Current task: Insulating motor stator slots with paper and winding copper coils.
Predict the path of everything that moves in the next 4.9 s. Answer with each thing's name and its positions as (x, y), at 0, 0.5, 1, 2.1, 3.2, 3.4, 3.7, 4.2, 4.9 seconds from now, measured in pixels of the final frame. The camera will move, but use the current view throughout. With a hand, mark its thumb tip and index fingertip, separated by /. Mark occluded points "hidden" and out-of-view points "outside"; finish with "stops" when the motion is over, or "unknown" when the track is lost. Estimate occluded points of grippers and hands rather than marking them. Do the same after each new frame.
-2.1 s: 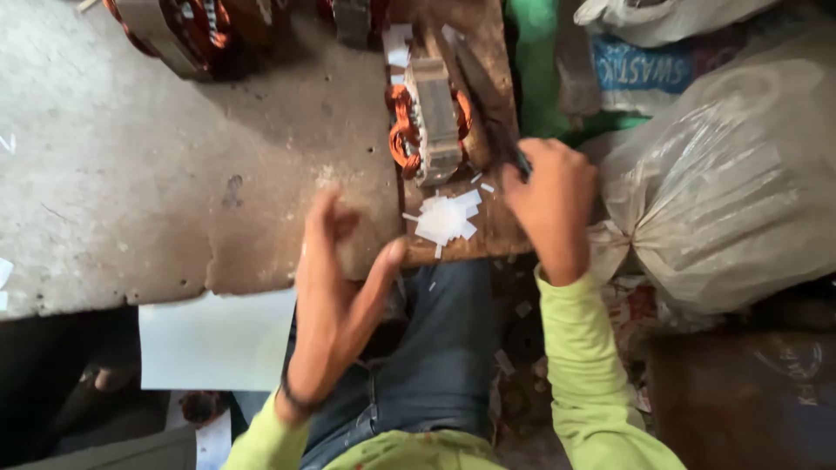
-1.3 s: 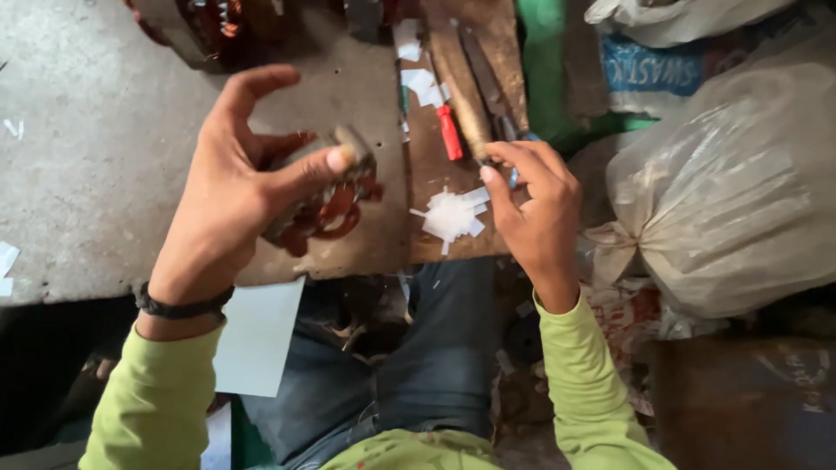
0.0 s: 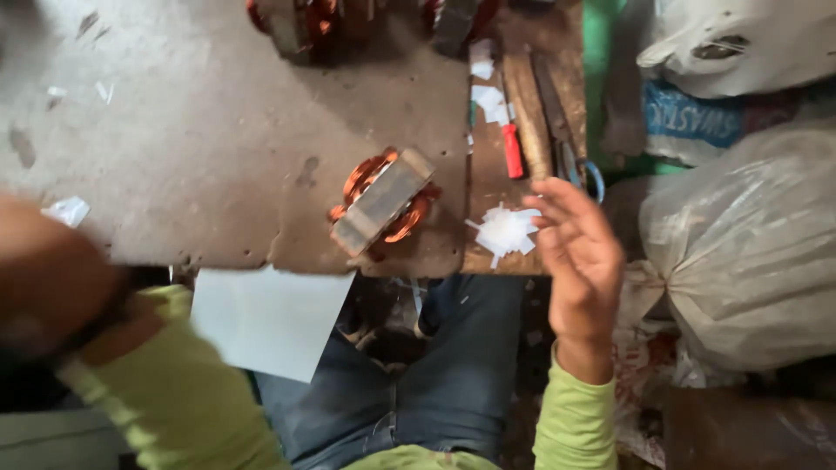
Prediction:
small motor stator with copper windings: (384, 202) (392, 203) (411, 226) (414, 220) (381, 222) (377, 224) (384, 219) (374, 224) (383, 222)
left hand: (301, 201)/(270, 131) (372, 237)/(313, 164) (396, 241)/(362, 177) (433, 217)/(419, 177) (392, 213)/(391, 174) (393, 217)/(392, 176) (397, 218)/(394, 176) (399, 223)/(391, 179) (215, 225)/(211, 213)
right hand: (543, 228)/(548, 185) (488, 257)/(512, 217) (494, 240)/(516, 212) (467, 268)/(471, 258) (410, 254)/(399, 241) (409, 257)/(402, 241) (425, 250)/(404, 247) (419, 248)/(401, 247) (408, 265)/(409, 256)

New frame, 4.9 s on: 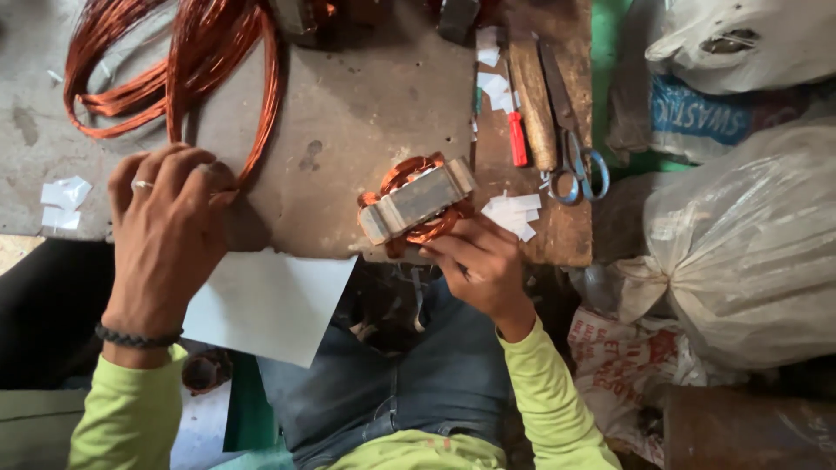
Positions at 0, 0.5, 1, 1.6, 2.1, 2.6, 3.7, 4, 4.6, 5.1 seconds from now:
small motor stator with copper windings: (418, 200) (449, 209) (449, 209) (449, 209) (449, 209) (449, 209) (449, 209) (449, 209) (434, 227) (428, 234)
single copper wire coil: (225, 111) (139, 33) (156, 323) (451, 348) (480, 348) hidden (475, 333) (491, 344) (577, 339) (521, 281)
left hand: (235, 199)/(231, 186) (71, 158)/(88, 159) (100, 352)/(157, 286) (331, 296)/(472, 290) (384, 323)/(483, 326) (444, 380)/(434, 364) (391, 298)/(399, 318) (405, 317)/(424, 340) (411, 280)/(376, 180) (358, 267)/(347, 217)
right hand: (427, 249)/(430, 239) (478, 275)/(481, 265) (514, 381)/(520, 337) (485, 372)/(493, 287) (469, 383)/(470, 371) (494, 386)/(481, 384) (528, 377)/(552, 309) (485, 335)/(548, 302) (572, 363)/(626, 332) (532, 305)/(578, 275)

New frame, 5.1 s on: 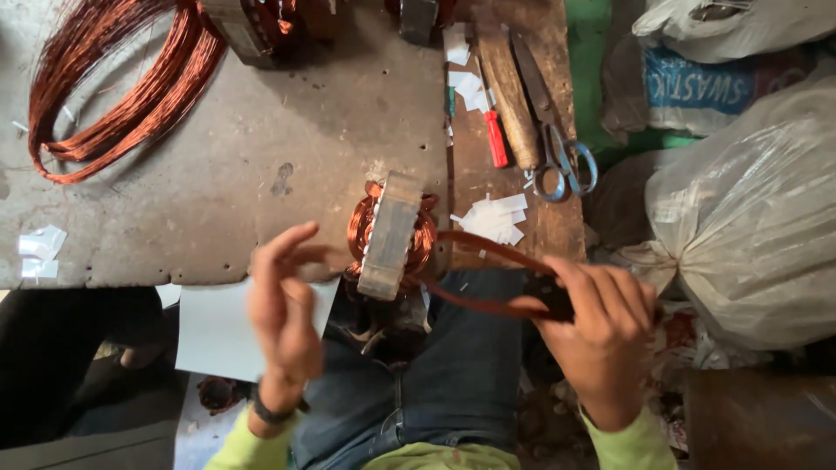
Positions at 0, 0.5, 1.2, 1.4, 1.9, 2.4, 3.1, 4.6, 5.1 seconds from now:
small motor stator with copper windings: (392, 235) (392, 235) (382, 232) (382, 231) (382, 232) (389, 235) (379, 230) stops
single copper wire coil: (490, 272) (450, 237) (472, 234) (470, 235) (465, 246) (462, 251) (460, 243) (475, 254) (472, 256)
small white insulation paper piece: hidden hidden hidden hidden hidden hidden hidden (500, 198) (533, 220)
left hand: (322, 278)/(306, 229) (330, 268)/(345, 244) (344, 231)/(335, 213) (342, 225)/(335, 205) (343, 251)/(346, 228) (351, 239)/(341, 227) (342, 233)/(331, 226) (387, 294)/(367, 217) (385, 289)/(365, 220)
right hand: (510, 292)/(553, 257) (425, 287)/(462, 226) (440, 241)/(437, 226) (430, 232)/(431, 221) (423, 236)/(423, 220) (421, 238)/(426, 222) (427, 239)/(422, 224) (560, 244)/(565, 220) (534, 249)/(540, 218)

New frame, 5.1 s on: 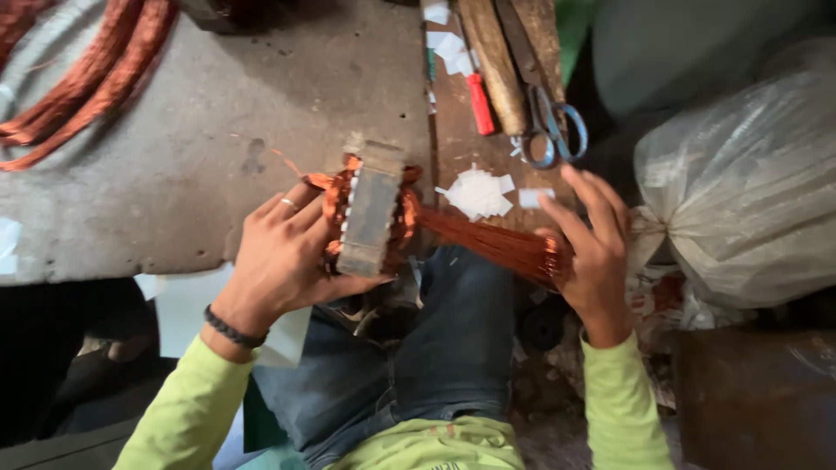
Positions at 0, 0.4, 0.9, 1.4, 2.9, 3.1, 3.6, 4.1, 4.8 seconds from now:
single copper wire coil: (473, 236) (479, 238) (483, 235) (480, 238) (477, 209) (482, 215) (478, 213) (475, 207) (471, 204)
small white insulation paper piece: (536, 197) (540, 230) hidden hidden hidden hidden hidden hidden hidden
left hand: (383, 274)/(359, 203) (381, 277)/(354, 200) (382, 280)/(351, 203) (380, 284)/(346, 214) (376, 283)/(355, 203) (374, 285)/(350, 209) (374, 272)/(348, 206) (376, 267)/(349, 202) (374, 274)/(344, 216)
right hand: (537, 227)/(542, 194) (548, 237)/(551, 223) (618, 259)/(608, 252) (444, 236)/(429, 226) (419, 229)/(418, 201) (415, 228)/(420, 198) (416, 219)/(417, 196) (414, 219)/(414, 193) (413, 211)/(412, 195)

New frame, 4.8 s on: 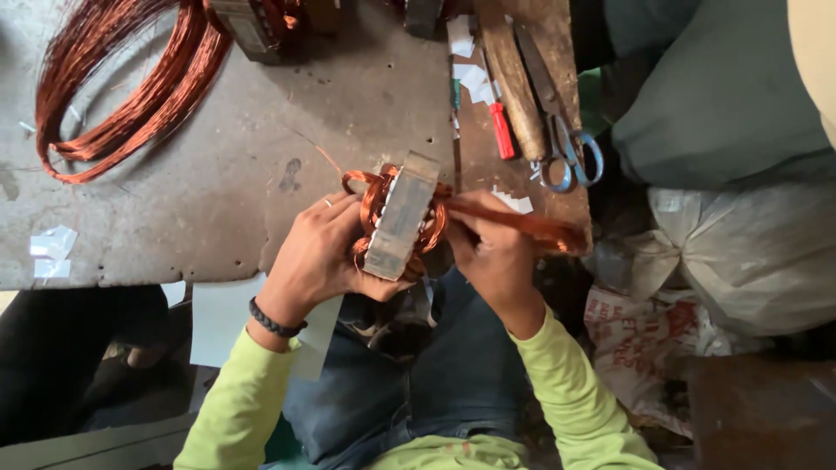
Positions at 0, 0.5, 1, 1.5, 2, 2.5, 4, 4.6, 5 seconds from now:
single copper wire coil: (494, 217) (490, 215) (487, 218) (479, 218) (486, 250) (468, 235) (438, 236) (438, 224) (431, 260)
left hand: (402, 278)/(377, 224) (404, 278)/(375, 222) (406, 279)/(385, 220) (398, 284)/(371, 224) (395, 285)/(373, 225) (401, 291)/(319, 181) (323, 222)/(326, 221) (329, 254)/(363, 237) (358, 264)/(377, 211)
right hand: (439, 221)/(439, 206) (435, 210)/(444, 201) (440, 212)/(443, 205) (438, 223)/(439, 203) (447, 268)/(428, 246) (475, 245)/(484, 216) (442, 243)/(445, 226) (430, 248)/(434, 237) (426, 248)/(423, 233)

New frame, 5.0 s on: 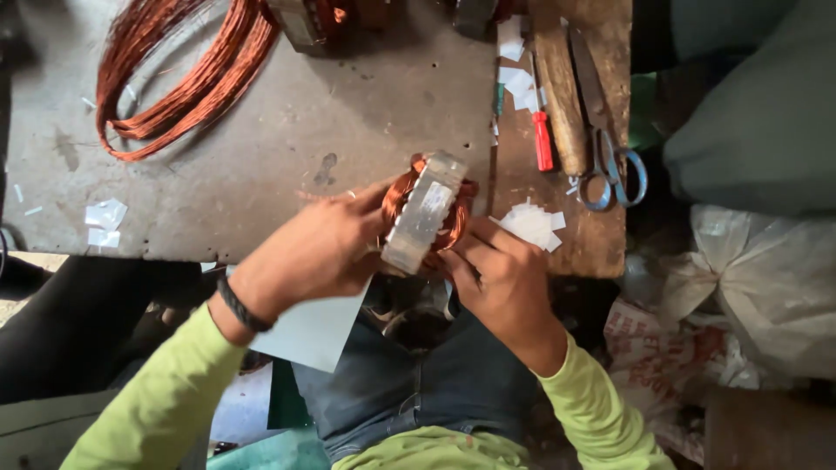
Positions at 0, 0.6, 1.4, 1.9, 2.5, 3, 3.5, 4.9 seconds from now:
single copper wire coil: (451, 261) (443, 265) (445, 261) (442, 270) (436, 279) (436, 278) (481, 299) (489, 299)
left hand: (380, 259)/(403, 209) (380, 230)/(407, 206) (350, 244)/(386, 244) (387, 266)/(396, 227) (387, 265)/(402, 217) (382, 264)/(402, 217) (384, 259)/(397, 215) (457, 221)/(408, 189)
right hand: (447, 249)/(445, 235) (452, 249)/(456, 243) (441, 227)/(443, 212) (446, 247)/(444, 229) (448, 257)/(443, 236) (448, 255)/(447, 239) (549, 250)/(552, 228) (531, 265)/(549, 225)

